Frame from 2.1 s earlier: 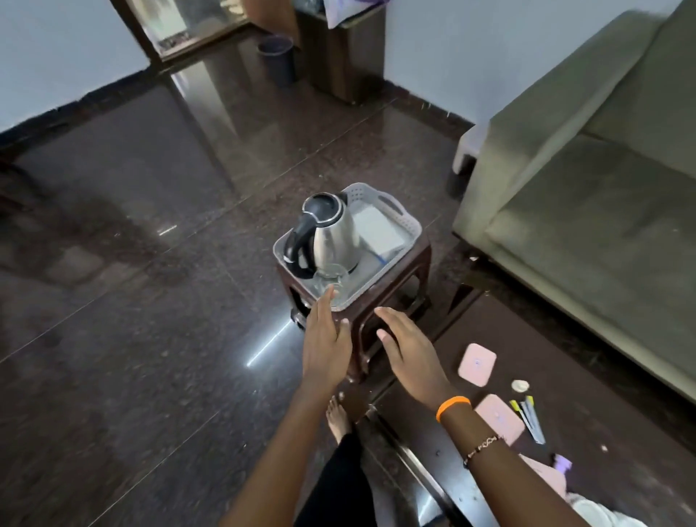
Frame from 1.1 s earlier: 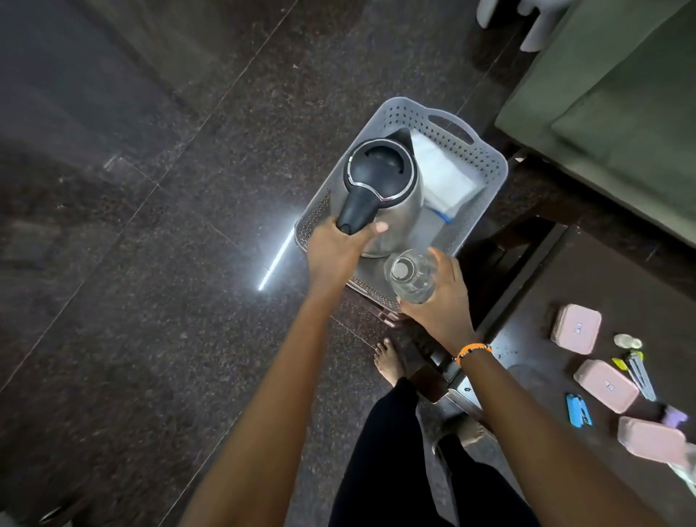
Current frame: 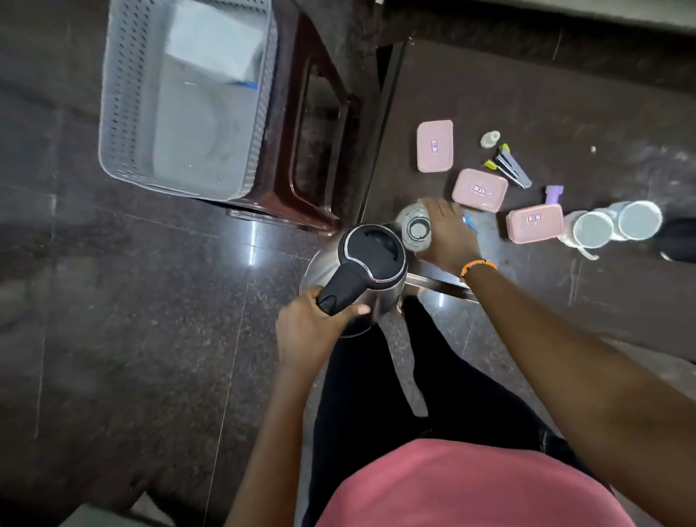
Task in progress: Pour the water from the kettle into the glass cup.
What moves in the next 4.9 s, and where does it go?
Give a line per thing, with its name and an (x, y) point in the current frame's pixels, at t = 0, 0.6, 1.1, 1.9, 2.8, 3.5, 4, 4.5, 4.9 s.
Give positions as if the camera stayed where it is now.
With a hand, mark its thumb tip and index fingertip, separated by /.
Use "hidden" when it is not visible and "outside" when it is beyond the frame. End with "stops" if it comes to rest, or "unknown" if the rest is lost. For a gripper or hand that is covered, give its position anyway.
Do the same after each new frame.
steel electric kettle: (359, 276) (372, 279) (389, 285) (374, 282) (374, 279) (374, 277) (377, 277) stops
left hand: (368, 303)/(332, 312) (366, 295)/(354, 321) (384, 281)/(376, 318) (385, 296)/(375, 311) (388, 289)/(366, 296) (392, 280)/(368, 288) (395, 275)/(369, 285) (395, 273)/(372, 282) (399, 277)/(369, 284)
right hand: (416, 255)/(421, 202) (430, 246)/(427, 204) (440, 247)/(426, 206) (436, 247)/(426, 205) (434, 248)/(425, 206) (435, 246)/(428, 205) stops

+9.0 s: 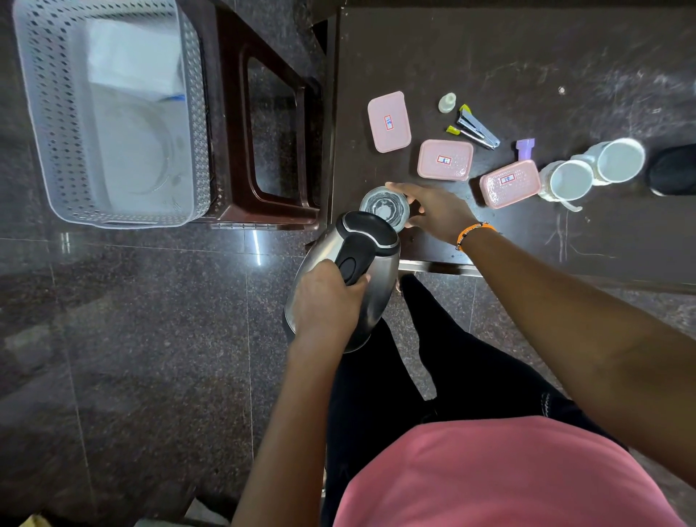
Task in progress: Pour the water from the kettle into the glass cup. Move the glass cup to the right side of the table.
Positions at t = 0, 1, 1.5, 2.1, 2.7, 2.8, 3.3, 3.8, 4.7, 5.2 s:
steel electric kettle: (350, 271) (352, 270) (351, 270) (350, 269) (353, 260) (351, 255) (243, 213) (110, 144) (118, 129) (108, 160)
clear glass cup: (384, 208) (384, 207) (384, 207) (383, 209) (386, 207) (388, 204) (352, 206) stops
left hand: (367, 270)/(342, 280) (367, 269)/(342, 279) (366, 268)/(341, 278) (360, 288)/(334, 294) (347, 315)/(317, 309) (339, 318)/(309, 315) (192, 314)/(168, 302) outside/(30, 219) (46, 188)/(39, 197) (269, 243)/(248, 229)
right hand: (409, 222)/(390, 184) (409, 222)/(390, 182) (410, 220)/(391, 182) (411, 219)/(391, 179) (407, 224)/(392, 182) (399, 218)/(392, 179) (281, 185)/(280, 174) (173, 152)/(193, 132) (191, 145)/(204, 140) (321, 220)/(326, 188)

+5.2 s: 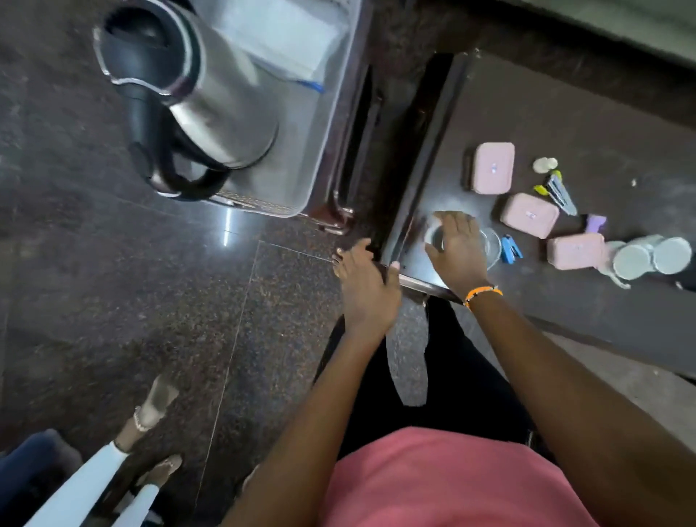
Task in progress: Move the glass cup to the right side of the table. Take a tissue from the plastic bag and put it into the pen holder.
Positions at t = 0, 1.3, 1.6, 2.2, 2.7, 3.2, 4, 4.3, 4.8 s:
clear glass cup: (465, 246) (645, 216) (641, 194) (620, 187) (625, 189) stops
plastic zip bag with blue seal: (281, 36) (281, 36) (281, 36) (281, 36) (281, 36) (281, 36) (283, 21) (289, 7) (453, 133)
left hand: (392, 262)/(365, 240) (622, 235)/(631, 229) (634, 222)/(640, 215) (627, 215)/(632, 201) (604, 204)/(614, 186) (416, 165)/(417, 144) (282, 135)/(286, 127) (283, 120)/(290, 112) (449, 153)/(456, 160)
right hand: (426, 247)/(436, 217) (647, 239)/outside (642, 216)/(694, 175) (625, 204)/(682, 166) (655, 200)/(663, 175) (458, 137)/(454, 117) (312, 102)/(305, 87) (311, 42)/(300, 33) (495, 161)/(504, 142)

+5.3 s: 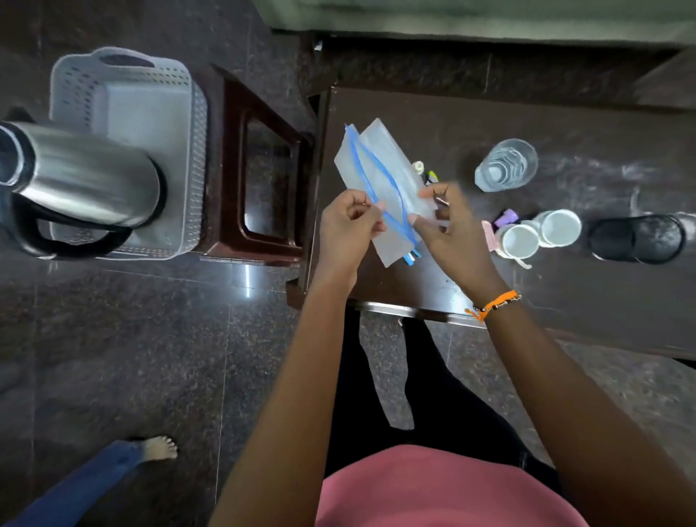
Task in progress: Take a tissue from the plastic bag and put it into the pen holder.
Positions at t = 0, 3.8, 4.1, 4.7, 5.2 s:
plastic zip bag with blue seal: (383, 187) (516, 246) (506, 233) (558, 208) (548, 248)
white tissue: hidden (547, 249) (618, 206) (539, 267) (549, 228)
left hand: (379, 204)/(375, 210) (423, 219)/(435, 228) (440, 230)/(428, 201) (549, 229)/(554, 229) (542, 225)/(549, 229)
right hand: (409, 219)/(417, 200) (572, 236)/(606, 219) (628, 242)/(652, 195) (555, 243)/(563, 232) (571, 238)/(577, 221)

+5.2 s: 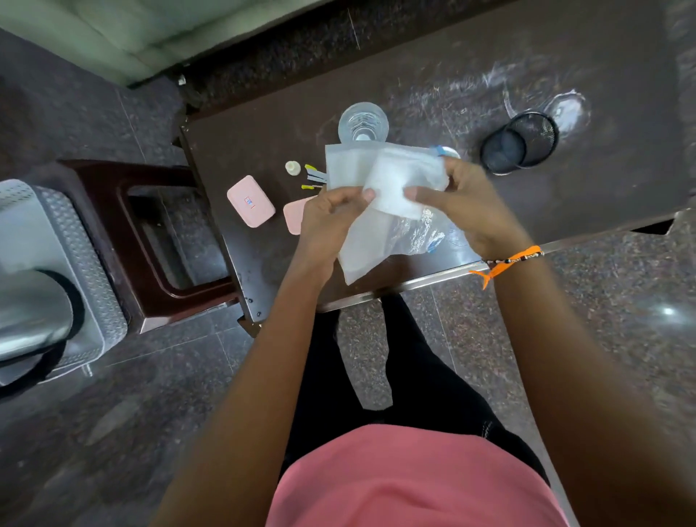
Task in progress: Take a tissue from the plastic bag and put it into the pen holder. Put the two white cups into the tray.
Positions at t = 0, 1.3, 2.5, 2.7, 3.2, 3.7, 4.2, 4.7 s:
plastic zip bag with blue seal: (375, 217) (411, 209) (334, 250) (335, 220) (342, 214) stops
white tissue: (405, 183) (526, 141) (526, 141) (526, 141) (526, 141) (518, 132) (423, 119) (413, 109)
black mesh pen holder: (520, 142) (520, 142) (520, 142) (520, 142) (520, 142) (517, 133) (424, 117) (415, 108)
left hand: (372, 194)/(376, 197) (368, 227)/(345, 228) (299, 260)/(282, 257) (324, 253)/(322, 229) (381, 221)/(377, 206) (407, 209)/(405, 198) (372, 215)/(365, 200) (350, 216)/(342, 206)
right hand: (402, 194)/(403, 175) (437, 228)/(467, 213) (381, 214)/(373, 209) (378, 194)/(357, 184) (516, 180)/(522, 181) (523, 163)/(520, 163) (442, 140)/(432, 139) (431, 127)/(422, 133)

